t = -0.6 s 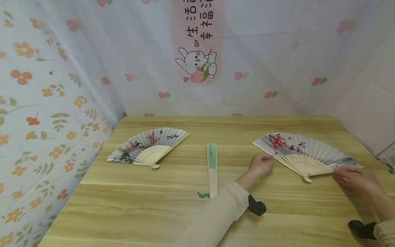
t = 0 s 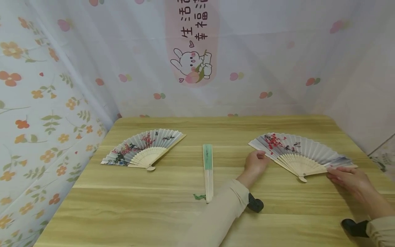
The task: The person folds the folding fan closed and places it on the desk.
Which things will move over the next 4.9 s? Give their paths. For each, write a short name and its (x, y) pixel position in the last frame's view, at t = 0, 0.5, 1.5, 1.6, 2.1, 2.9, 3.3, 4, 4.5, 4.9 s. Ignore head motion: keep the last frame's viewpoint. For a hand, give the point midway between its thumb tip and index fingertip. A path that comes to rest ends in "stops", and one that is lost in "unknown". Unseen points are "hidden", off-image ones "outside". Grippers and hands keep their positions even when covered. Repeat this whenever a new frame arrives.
white folding fan with red blossoms and birds: (297, 154) (298, 153) (297, 153) (297, 154) (298, 153) (299, 155) (297, 155) (289, 160) (284, 161) (284, 161)
left hand: (270, 156) (259, 148) (254, 144) (255, 144) (254, 145) (255, 147) (251, 149) (242, 155) (238, 157) (238, 158)

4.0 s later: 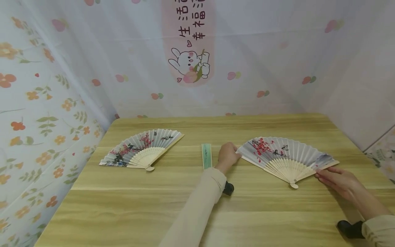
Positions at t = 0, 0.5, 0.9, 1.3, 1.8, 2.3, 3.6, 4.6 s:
white folding fan with red blossoms and birds: (287, 158) (283, 159) (282, 159) (282, 159) (284, 157) (284, 152) (269, 135) (247, 127)
left hand: (241, 154) (236, 156) (237, 158) (237, 156) (238, 154) (239, 150) (221, 138) (200, 137)
right hand: (323, 172) (318, 173) (316, 173) (317, 174) (319, 171) (319, 166) (307, 154) (285, 146)

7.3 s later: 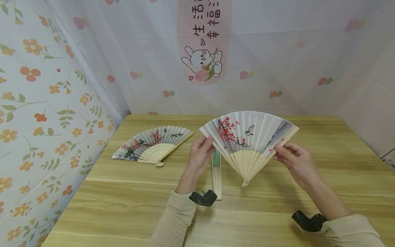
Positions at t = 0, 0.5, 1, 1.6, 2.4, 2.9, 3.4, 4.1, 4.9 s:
white folding fan with red blossoms and birds: (248, 143) (245, 145) (243, 146) (241, 148) (240, 150) (239, 151) (237, 153) stops
left hand: (215, 136) (216, 135) (217, 136) (218, 135) (224, 138) (226, 136) (228, 136) (233, 141) (232, 140)
right hand: (280, 148) (275, 149) (272, 149) (267, 148) (259, 148) (256, 151) (252, 152) (248, 152) (246, 156)

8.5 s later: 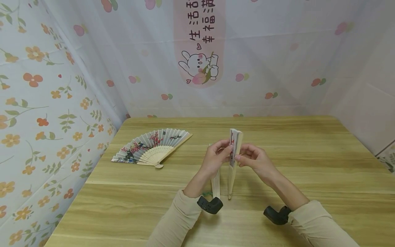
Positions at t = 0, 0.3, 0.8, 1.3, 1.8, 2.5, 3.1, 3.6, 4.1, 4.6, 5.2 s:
white folding fan with red blossoms and birds: (233, 159) (234, 160) (235, 162) (238, 161) (248, 158) (258, 162) (260, 166) (259, 169) stops
left hand: (235, 144) (235, 144) (235, 145) (237, 149) (247, 148) (258, 154) (259, 158) stops
right hand: (238, 154) (239, 154) (241, 153) (244, 150) (254, 150) (264, 154) (265, 157) stops

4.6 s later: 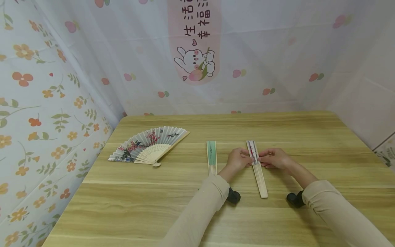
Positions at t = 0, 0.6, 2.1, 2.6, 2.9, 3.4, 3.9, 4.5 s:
left hand: (254, 158) (256, 156) (188, 146) (149, 146) (137, 148) (132, 153) (128, 155) (127, 154)
right hand: (261, 157) (263, 156) (236, 153) (213, 153) (202, 149) (184, 146) (179, 142) (175, 147)

